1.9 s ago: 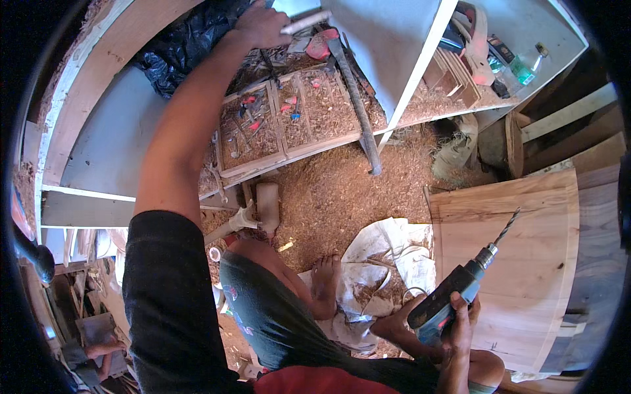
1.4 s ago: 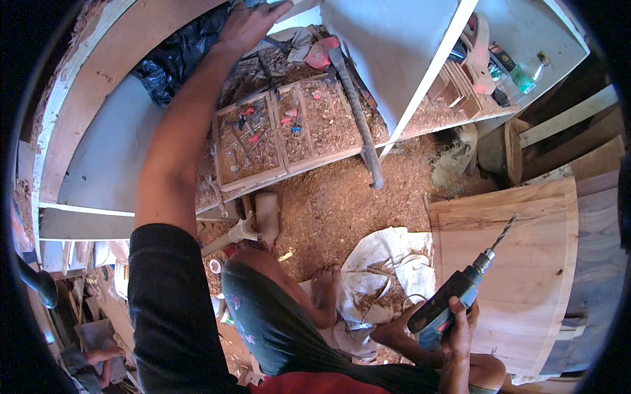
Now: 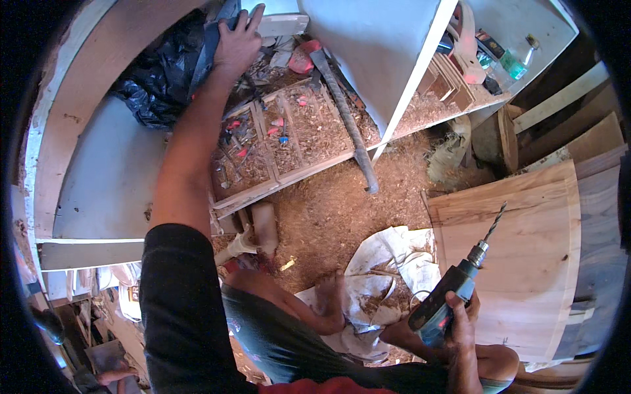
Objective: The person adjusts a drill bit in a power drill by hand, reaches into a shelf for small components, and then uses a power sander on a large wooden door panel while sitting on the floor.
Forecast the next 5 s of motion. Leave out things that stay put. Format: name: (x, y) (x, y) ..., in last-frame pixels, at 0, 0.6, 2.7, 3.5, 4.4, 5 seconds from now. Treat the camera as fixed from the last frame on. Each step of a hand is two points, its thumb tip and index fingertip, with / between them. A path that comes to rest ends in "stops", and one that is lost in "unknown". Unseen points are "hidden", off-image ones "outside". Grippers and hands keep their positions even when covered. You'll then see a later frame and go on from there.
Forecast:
blue power drill: (446, 294) (448, 298) (447, 301) (447, 307) (450, 312) (450, 311)
long thick drill bit: (496, 221) (499, 222) (499, 229) (503, 230) (511, 235) (509, 235)
long metal pry bar: (346, 116) (346, 116) (346, 116) (347, 118) (340, 114) (274, 90)
left hand: (250, 46)/(247, 40) (239, 37)/(229, 26) (266, 42)/(275, 27) (328, 78)/(319, 51) (317, 59)/(310, 61) (255, 32)/(263, 41)
right hand: (451, 295)/(456, 281) (452, 296)/(460, 281) (452, 301)/(458, 286) (451, 306)/(461, 286) (456, 311)/(462, 293) (455, 309)/(462, 291)

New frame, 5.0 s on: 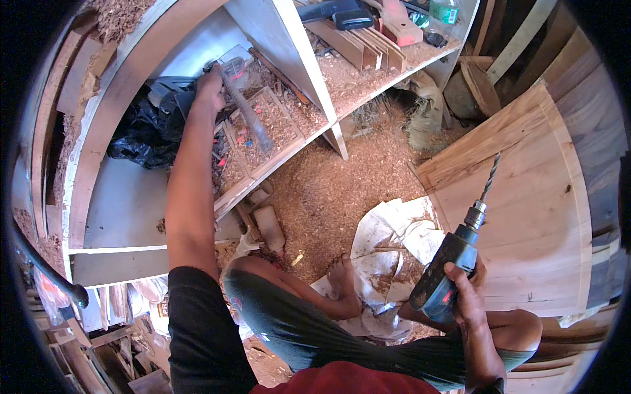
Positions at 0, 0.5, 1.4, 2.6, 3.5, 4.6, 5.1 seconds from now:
long thick drill bit: (490, 177) (487, 174) (489, 178) (478, 179) (467, 181) stops
long metal pry bar: (244, 106) (256, 89) (257, 79) (269, 67) stops
left hand: (218, 63)/(227, 68) (213, 57)/(215, 68) (218, 47)/(215, 60) (209, 192)/(211, 185) (205, 210)/(191, 199) (187, 161)/(181, 155) (167, 124)/(139, 143)
right hand: (448, 265)/(456, 247) (445, 266)/(452, 249) (447, 266)/(454, 250) (447, 264)/(450, 249) (443, 262)/(445, 247) stops

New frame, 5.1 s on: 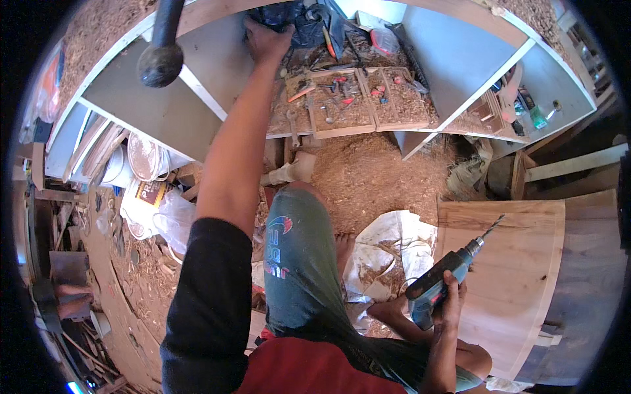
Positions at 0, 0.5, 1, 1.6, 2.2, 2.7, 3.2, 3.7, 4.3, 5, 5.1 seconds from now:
blue power drill: (440, 279) (438, 279) (437, 280) (439, 284) (458, 274) (462, 279) (457, 280) (441, 293) (396, 294) (402, 295) (397, 297)
long thick drill bit: (492, 227) (490, 225) (490, 226) (494, 233) (508, 226) (507, 233) (507, 230) (502, 227) (427, 216) (436, 220) (430, 219)
black plastic bag: (279, 18) (303, 23) (294, 22) (286, 20) (282, 23) stops
left hand: (293, 26)/(250, 20) (316, 16)/(300, 1) (290, 3)/outside (283, 11)/(270, 1) (448, 192)/(453, 178) (442, 89)/(436, 79) (433, 82)/(425, 75) (444, 196)/(444, 200) (423, 270)/(419, 263) (420, 270)/(419, 256) (419, 271)/(422, 263)
right hand: (448, 273)/(449, 265) (445, 272)/(447, 265) (442, 275)/(449, 267) (445, 277)/(450, 270) (462, 270)/(458, 264) (465, 276)/(461, 270) (460, 277)/(460, 270) (441, 292)/(456, 273) (393, 284)/(414, 253) (426, 272)/(421, 264) (448, 261)/(442, 257)

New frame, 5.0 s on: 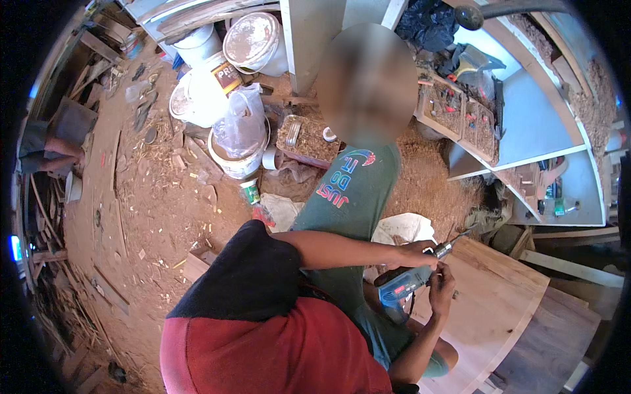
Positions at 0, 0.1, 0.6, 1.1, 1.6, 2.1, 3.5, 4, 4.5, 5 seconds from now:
blue power drill: (405, 284) (405, 281) (414, 264) (407, 269) (404, 269) (402, 273) (413, 271) (414, 265) (417, 269) (420, 263)
long thick drill bit: (461, 234) (462, 229) (463, 215) (463, 233) (463, 237) (463, 251) (451, 243) (444, 234) (443, 247) (448, 239)
paintbrush with orange-tipped handle: (467, 59) (467, 59) (467, 59) (467, 59) (467, 59) (467, 59) (467, 59) (467, 59) (457, 71) (466, 57)
small metal chuck key: (440, 268) (449, 272) (453, 262) (450, 258) (449, 259) (466, 279) hidden hidden hidden hidden
left hand: (435, 266)/(434, 257) (436, 265)/(437, 262) (439, 259)/(441, 246) (435, 269)/(438, 252) (433, 270)/(437, 251) (432, 277)/(438, 256) (431, 275)/(430, 256) (431, 268)/(427, 257) (429, 274)/(425, 260) (432, 270)/(430, 255)
right hand: (431, 274)/(430, 266) (453, 273)/(449, 268) (452, 265)/(453, 261) (448, 262)/(450, 262) (447, 268)/(450, 263) (471, 280)/(470, 271) (549, 152)/(553, 148) (502, 151)/(508, 145) (452, 66)/(445, 57) (475, 72)/(468, 60)

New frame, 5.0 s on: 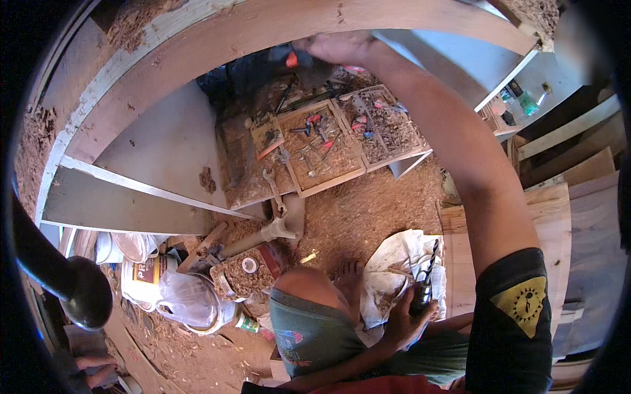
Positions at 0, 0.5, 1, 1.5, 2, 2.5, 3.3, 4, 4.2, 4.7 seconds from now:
blue power drill: (418, 305) (417, 305) (417, 306) (417, 305) (418, 302) (418, 303) (415, 314) (401, 327) (406, 322) (397, 314)
long thick drill bit: (432, 259) (430, 260) (431, 260) (432, 259) (433, 259) (434, 259) (414, 247) (388, 232) (396, 237) (388, 230)
paintbrush with orange-tipped handle: (296, 51) (287, 54) (277, 57) (284, 76) stops
left hand: (434, 304)/(425, 288) (434, 306)/(422, 287) (433, 307)/(423, 290) (432, 305)/(421, 288) (434, 305)/(421, 288) (437, 306)/(427, 291) (424, 294)/(415, 282) (404, 266)/(404, 282) (409, 265)/(406, 280) (411, 268)/(402, 280)
right hand: (319, 55)/(303, 49) (317, 29)/(308, 19) (285, 54)/(289, 52) (295, 82)/(285, 72) (317, 76)/(317, 62) (305, 100)/(298, 94) (382, 143)/(379, 113) (407, 341)/(423, 321) (409, 341)/(425, 322) (402, 333)/(416, 317)

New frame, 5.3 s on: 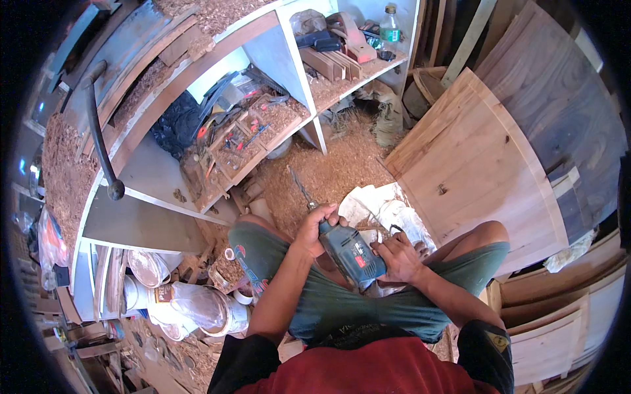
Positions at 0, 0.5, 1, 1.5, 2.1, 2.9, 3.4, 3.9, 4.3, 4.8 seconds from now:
blue power drill: (349, 252) (349, 250) (348, 255) (359, 243) (359, 242) (353, 244) (352, 243) (352, 243) (350, 243) (350, 236)
short thin drill bit: hidden hidden hidden (295, 152) (307, 165) (309, 181) (311, 179) (304, 178) (303, 178) (303, 167)
left hand: (330, 205)/(326, 218) (307, 189)/(322, 199) (240, 133)/(233, 129) (292, 151)/(292, 146) (309, 175)/(311, 168) (322, 185)/(329, 194) (322, 187)/(328, 197) (315, 182)/(324, 196) (315, 185)/(322, 196) (309, 179)/(327, 187)
right hand: (373, 272)/(374, 245) (371, 277)/(373, 250) (370, 281)/(371, 253) (382, 266)/(387, 242) (382, 267)/(388, 241) (377, 274)/(376, 241) (379, 270)/(380, 239) (378, 269)/(383, 244) (380, 262)/(381, 241) (390, 248)/(383, 233)

